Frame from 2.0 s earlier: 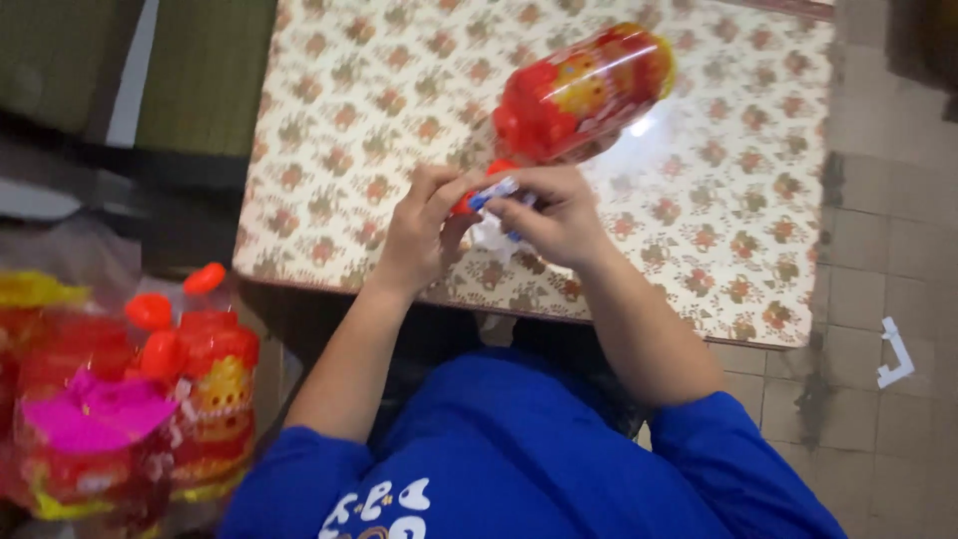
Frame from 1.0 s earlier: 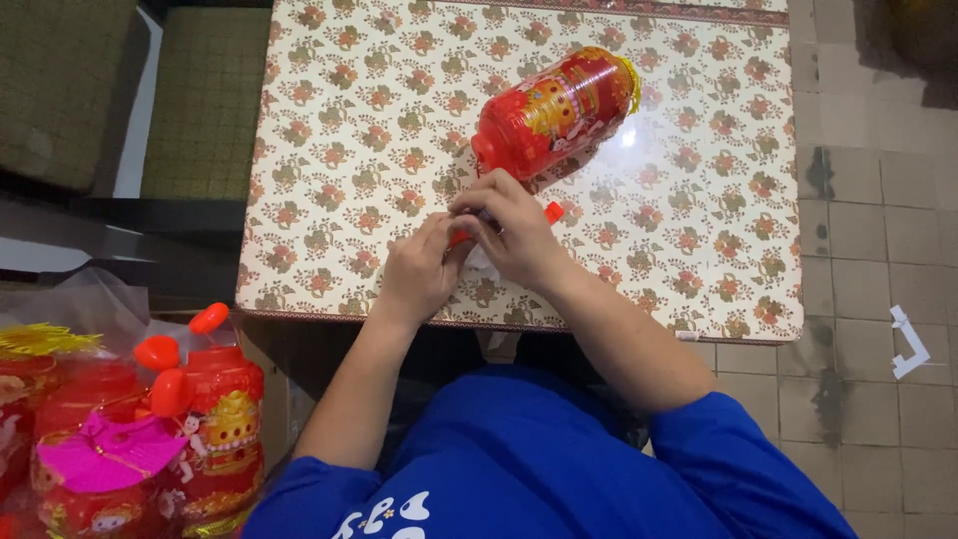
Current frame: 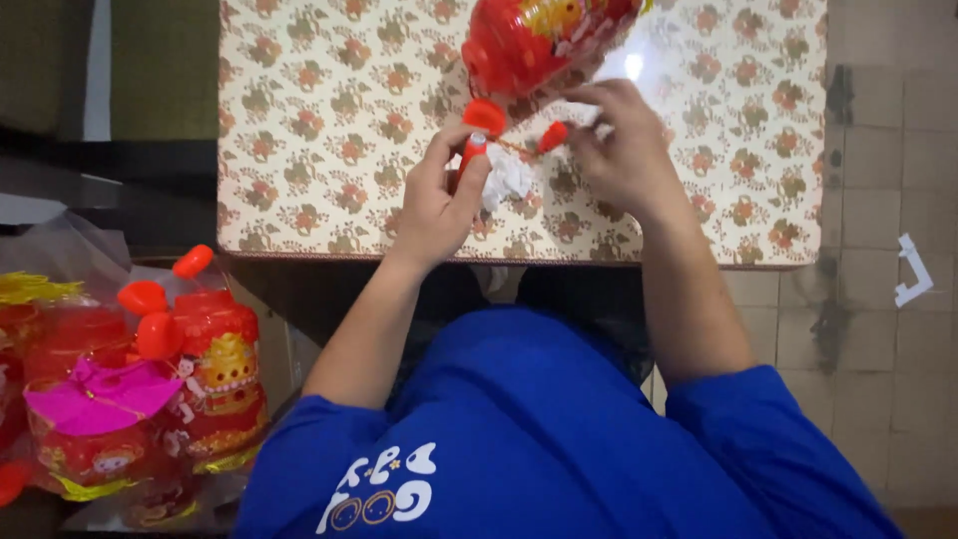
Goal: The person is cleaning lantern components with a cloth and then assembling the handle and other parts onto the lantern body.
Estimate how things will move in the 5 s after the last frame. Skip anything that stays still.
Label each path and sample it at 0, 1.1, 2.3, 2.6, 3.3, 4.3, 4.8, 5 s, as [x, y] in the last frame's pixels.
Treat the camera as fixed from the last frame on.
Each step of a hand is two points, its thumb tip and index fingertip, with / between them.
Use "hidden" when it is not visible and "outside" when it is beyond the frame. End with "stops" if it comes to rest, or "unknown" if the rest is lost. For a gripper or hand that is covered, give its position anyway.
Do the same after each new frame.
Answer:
red lantern with gold tassel: [542, 33] [542, 33] [542, 33] [542, 33] [542, 33] [580, 41] stops
red plastic handle stick: [472, 159] [483, 157] [465, 158] [462, 168] [476, 182] [465, 214] [476, 186] [478, 188]
left hand: [482, 160]/[486, 134] [490, 171]/[501, 163] [469, 156]/[481, 156] [466, 170]/[476, 168] [481, 185]/[493, 176] [477, 185]/[496, 209] [485, 191]/[496, 182] [475, 186]/[492, 180]
right hand: [571, 130]/[566, 104] [495, 140]/[485, 134] [512, 147]/[481, 127] [513, 113]/[489, 146] [482, 173]/[468, 166] [488, 191]/[474, 179] [484, 171]/[494, 174] [482, 178]/[476, 171]

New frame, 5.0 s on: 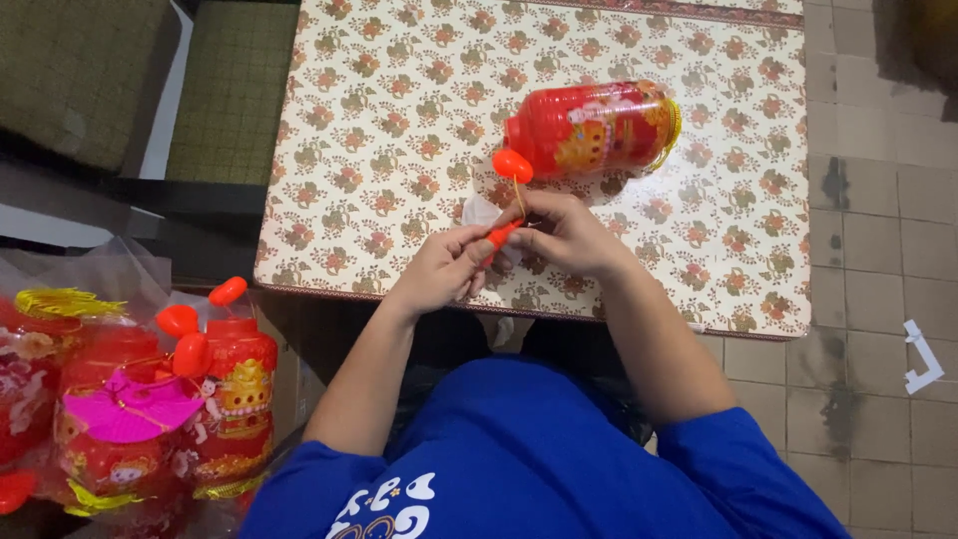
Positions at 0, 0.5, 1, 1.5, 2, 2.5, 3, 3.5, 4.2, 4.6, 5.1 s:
left hand: [493, 241]/[508, 237] [498, 255]/[497, 237] [499, 252]/[507, 259] [496, 250]/[493, 277] [499, 260]/[509, 255] [495, 253]/[506, 254] [494, 250]/[508, 248] [498, 251]/[508, 253] [495, 251]/[505, 255] [495, 255]/[503, 259] [490, 253]/[500, 250]

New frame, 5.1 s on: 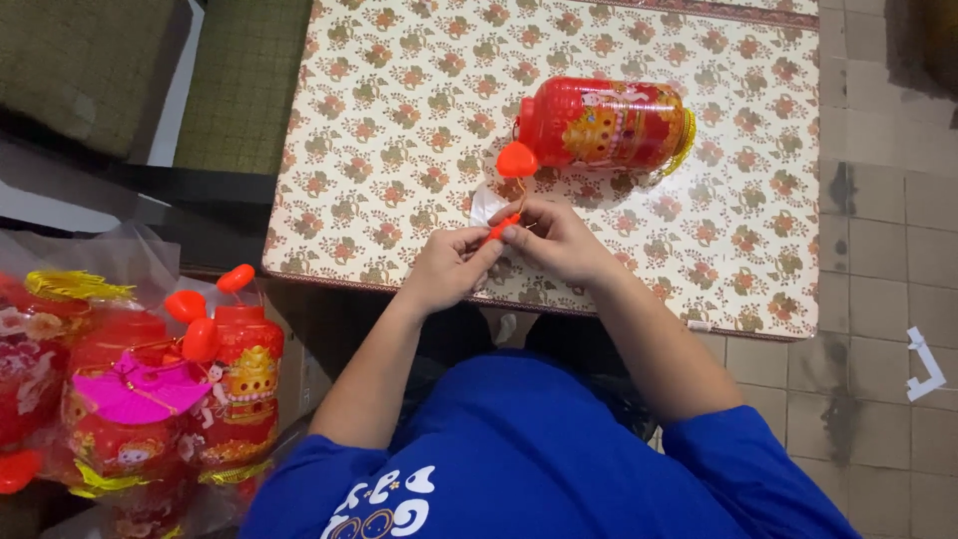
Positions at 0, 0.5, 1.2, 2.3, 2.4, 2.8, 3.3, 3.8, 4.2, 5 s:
red lantern with gold tassel: [603, 124] [603, 124] [603, 124] [603, 124] [603, 124] [603, 124] [596, 97] [515, 114] stops
red plastic handle stick: [500, 229] [495, 228] [471, 186] [503, 209] [517, 214] [560, 230] [547, 225] [494, 199] [495, 200] [513, 215]
left hand: [500, 246]/[510, 243] [496, 238]/[509, 244] [424, 188]/[460, 177] [487, 232]/[492, 211] [470, 201]/[491, 198] [554, 139]/[556, 177] [506, 130]/[509, 133] [431, 130]/[442, 116] [468, 159]/[471, 134] [499, 189]/[507, 170]
right hand: [497, 230]/[489, 224] [501, 226]/[488, 215] [520, 178]/[508, 163] [542, 168]/[515, 174] [551, 165]/[522, 170] [567, 181]/[531, 197] [537, 184]/[516, 196] [493, 191]/[476, 193] [498, 203]/[484, 207] [517, 216]/[500, 218]

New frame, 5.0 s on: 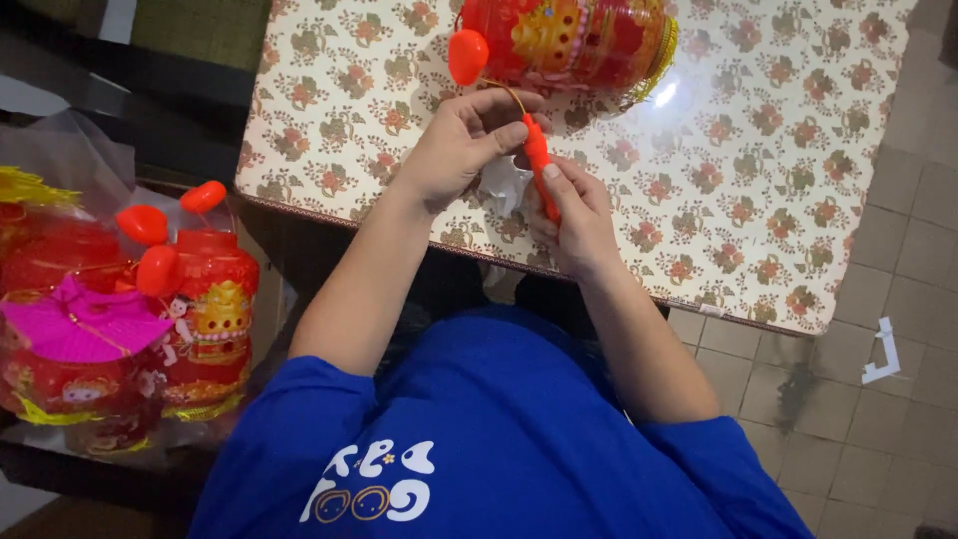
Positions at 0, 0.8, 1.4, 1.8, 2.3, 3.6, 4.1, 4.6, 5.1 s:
left hand: [533, 132]/[544, 108] [541, 138]/[552, 124] [541, 133]/[545, 117] [540, 132]/[549, 112] [539, 138]/[542, 121] [535, 141]/[546, 123] [540, 150]/[546, 127] [534, 149]/[545, 131] [534, 146]/[551, 126]
right hand: [546, 168]/[524, 166] [552, 167]/[528, 178] [550, 158]/[534, 188] [548, 161]/[533, 191] [540, 166]/[520, 184] [542, 168]/[525, 169] [544, 165]/[529, 196] [546, 166]/[532, 196] [556, 157]/[545, 206]

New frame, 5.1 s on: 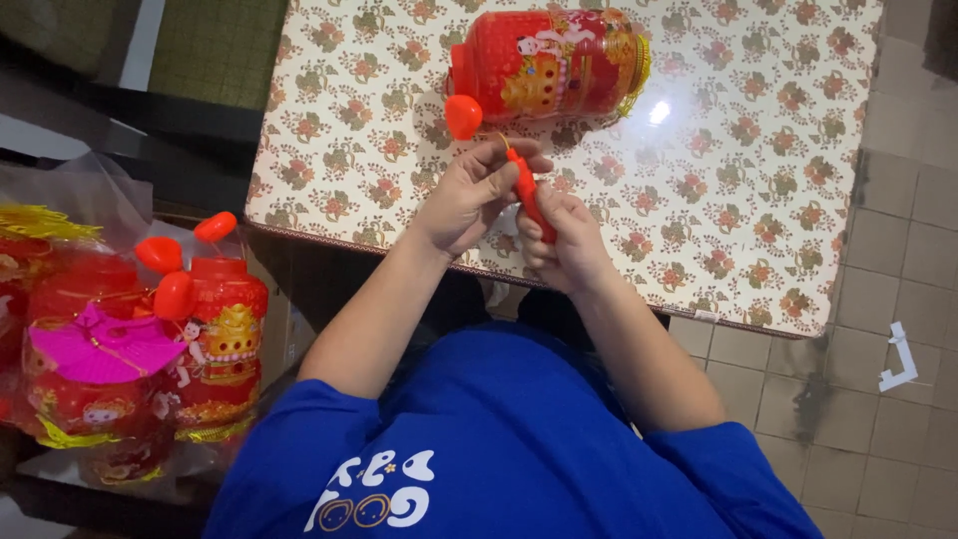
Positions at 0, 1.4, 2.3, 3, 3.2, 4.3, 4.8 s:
red plastic handle stick: [530, 195] [519, 200] [513, 190] [511, 189] [511, 189] [514, 188] [517, 194]
left hand: [519, 166]/[535, 147] [511, 168]/[521, 148] [505, 173]/[517, 157] [506, 179]/[519, 163] [508, 178]/[520, 160] [514, 184]/[518, 161] [514, 186]/[514, 165]
right hand: [541, 175]/[533, 221] [529, 180]/[527, 231] [525, 188]/[519, 233] [514, 198]/[509, 247] [521, 193]/[516, 239] [522, 198]/[505, 222] [526, 199]/[515, 235]

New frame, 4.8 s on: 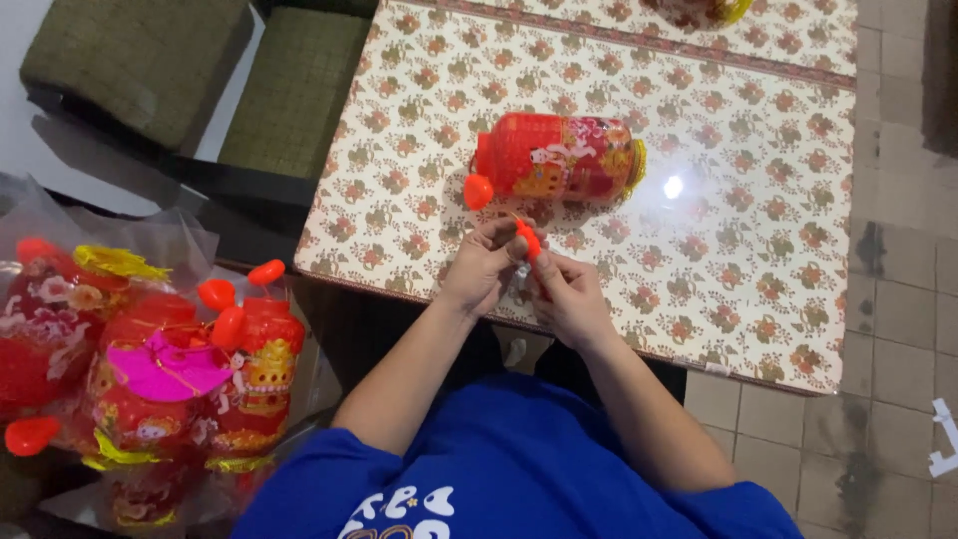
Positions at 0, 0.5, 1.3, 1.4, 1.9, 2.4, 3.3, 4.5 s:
right hand: [539, 248]/[529, 279] [539, 246]/[530, 278] [538, 249]/[519, 259] [539, 249]/[521, 258] [537, 250]/[518, 252] [523, 257]/[516, 246] [518, 260]/[514, 250] [519, 264]/[522, 251]

